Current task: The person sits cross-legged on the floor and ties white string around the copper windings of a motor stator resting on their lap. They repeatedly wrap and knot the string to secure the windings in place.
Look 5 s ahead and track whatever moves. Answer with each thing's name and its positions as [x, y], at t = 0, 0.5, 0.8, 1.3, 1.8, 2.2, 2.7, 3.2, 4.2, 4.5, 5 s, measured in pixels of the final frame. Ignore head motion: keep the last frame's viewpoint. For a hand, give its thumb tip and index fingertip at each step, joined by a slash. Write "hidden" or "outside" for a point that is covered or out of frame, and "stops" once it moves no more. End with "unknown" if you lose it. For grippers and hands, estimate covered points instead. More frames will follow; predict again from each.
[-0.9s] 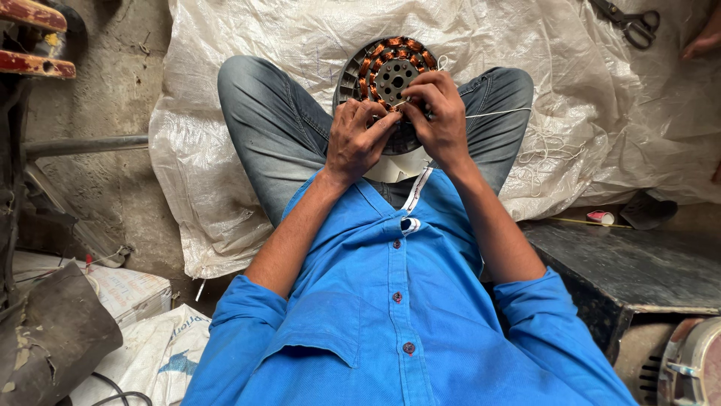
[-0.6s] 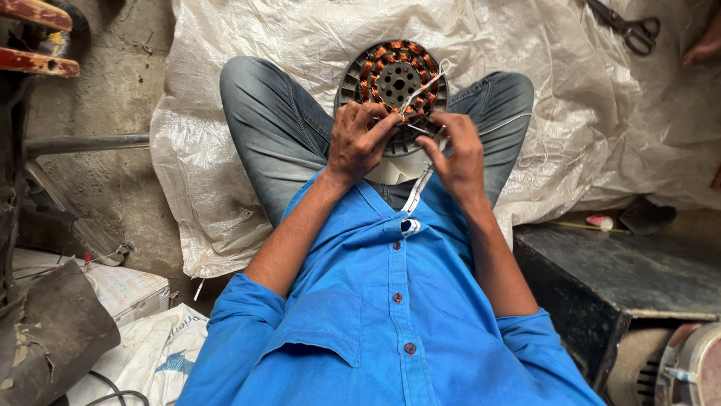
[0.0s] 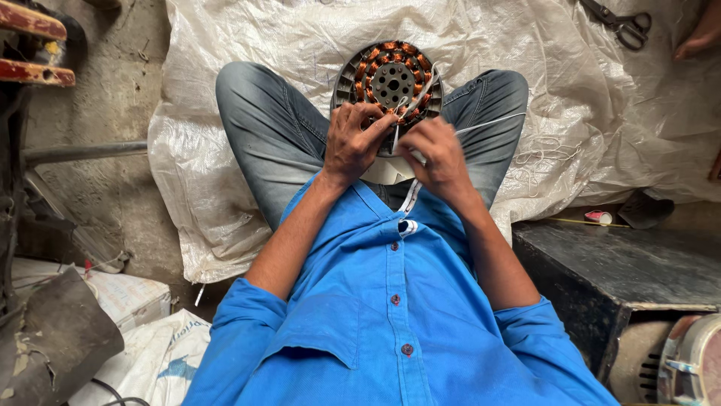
white string: [434, 133] [427, 186] [405, 134] [394, 142] [391, 138] [389, 144] [393, 152] [471, 166] [413, 141] [377, 163] [331, 134]
left hand: [388, 131]/[394, 115] [388, 128]/[392, 115] [386, 133]/[401, 117] [385, 134]/[398, 121] [384, 122]/[386, 106] [376, 127]/[390, 115] [392, 150]/[404, 135] [402, 184]/[416, 164] [266, 172]/[276, 175] [340, 187]/[329, 158] [123, 114]/[133, 113]
right hand: [399, 157]/[403, 153] [442, 170]/[451, 161] [403, 146]/[412, 136] [396, 152]/[389, 152] [393, 161]/[384, 157] [390, 163]/[385, 160] [390, 173]/[387, 168] [590, 160]/[576, 165] [562, 118]/[566, 120] [410, 186]/[410, 180] [510, 153]/[511, 149]

